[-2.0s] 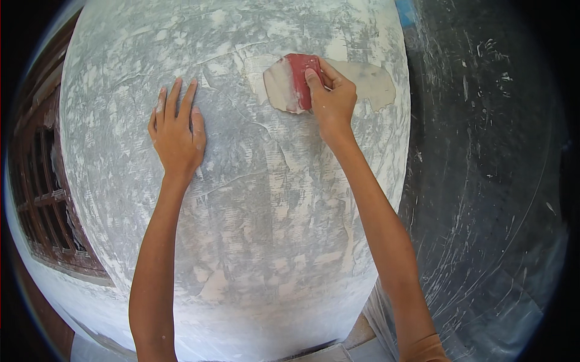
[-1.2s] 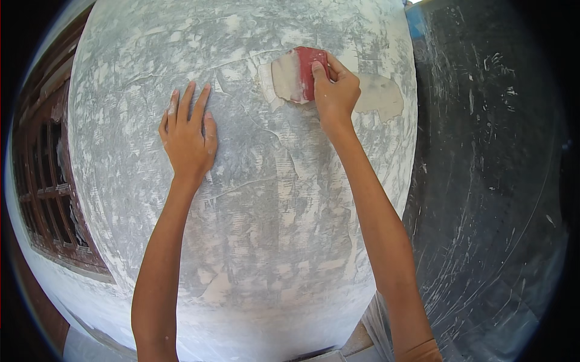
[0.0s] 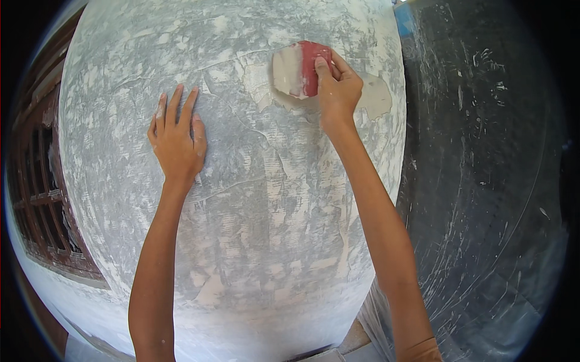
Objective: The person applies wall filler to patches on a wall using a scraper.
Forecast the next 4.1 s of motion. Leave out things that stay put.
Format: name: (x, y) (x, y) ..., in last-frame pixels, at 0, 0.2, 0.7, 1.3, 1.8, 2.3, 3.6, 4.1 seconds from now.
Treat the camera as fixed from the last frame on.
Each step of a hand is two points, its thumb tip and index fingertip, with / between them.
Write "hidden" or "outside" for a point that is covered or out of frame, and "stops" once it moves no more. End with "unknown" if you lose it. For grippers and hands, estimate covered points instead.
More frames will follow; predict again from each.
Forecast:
red plastic scraper: (301, 70) (292, 73) (332, 85) (306, 89) (282, 92) (288, 89) (281, 83) (279, 77)
right hand: (321, 61)/(327, 53) (313, 63)/(316, 55) (348, 77)/(352, 70) (324, 79)/(327, 69) (299, 80)/(303, 69) (307, 78)/(312, 68) (306, 72)/(309, 63) (306, 66)/(310, 57)

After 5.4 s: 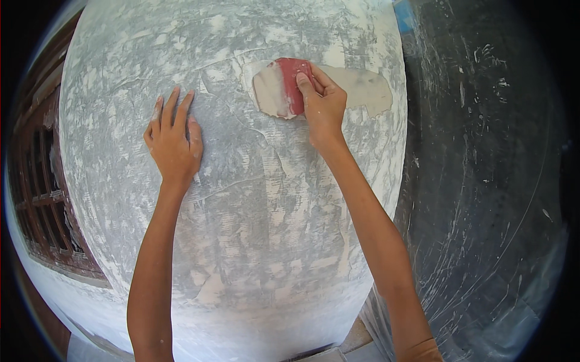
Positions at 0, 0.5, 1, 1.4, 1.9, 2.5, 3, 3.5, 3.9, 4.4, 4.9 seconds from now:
red plastic scraper: (282, 87) (280, 84) (311, 75) (326, 73) (324, 75) (339, 88) (343, 80) (355, 94) (313, 143) (304, 275) outside
right hand: (306, 76)/(310, 66) (303, 70)/(309, 61) (318, 64)/(324, 56) (338, 65)/(343, 59) (337, 67)/(342, 60) (353, 79)/(358, 73) (353, 71)/(357, 65) (368, 88)/(372, 81) (330, 134)/(334, 123) (315, 267)/(315, 256) outside/(317, 357)

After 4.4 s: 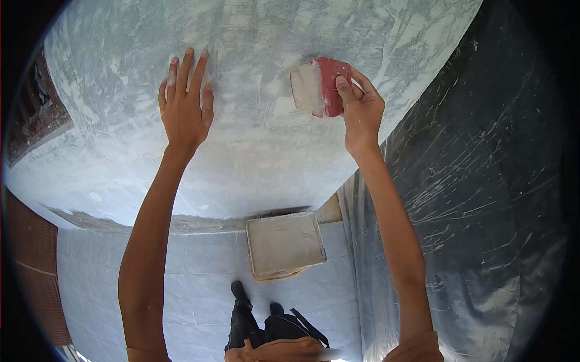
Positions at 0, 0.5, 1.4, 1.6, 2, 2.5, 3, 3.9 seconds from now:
red plastic scraper: (321, 87) (289, 229) (268, 264) (267, 267) (266, 268) (269, 265) (276, 257) (340, 105)
left hand: (208, 85)/(205, 57) (232, 249)/(224, 238) (253, 274)/(252, 271) (255, 274)/(254, 271) (255, 274)/(254, 271) (256, 274)/(254, 272) (237, 266)/(238, 264) (181, 118)/(174, 78)
right hand: (341, 78)/(342, 69) (297, 225)/(295, 215) (273, 263)/(268, 260) (273, 264)/(267, 262) (271, 265)/(265, 263) (272, 260)/(266, 257) (281, 251)/(281, 247) (381, 112)/(362, 94)

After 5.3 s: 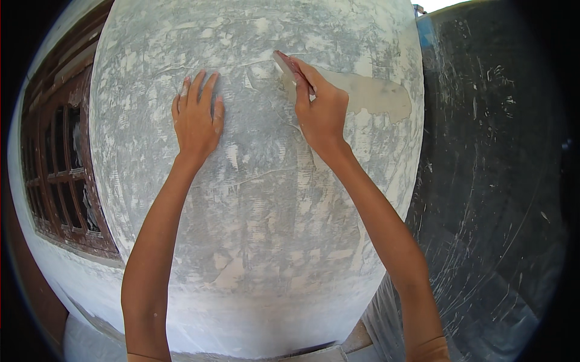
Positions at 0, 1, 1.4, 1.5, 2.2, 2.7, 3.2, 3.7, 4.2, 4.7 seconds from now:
red plastic scraper: (288, 70) (270, 129) (312, 79) (308, 75) (319, 74) (290, 72) (317, 74) (296, 85) (315, 93) (336, 83)
right hand: (301, 80)/(295, 63) (274, 156)/(259, 142) (329, 74)/(334, 61) (326, 68)/(331, 58) (328, 67)/(335, 58) (310, 62)/(317, 53) (325, 65)/(332, 58) (318, 76)/(327, 65) (332, 83)/(339, 74) (347, 75)/(354, 68)

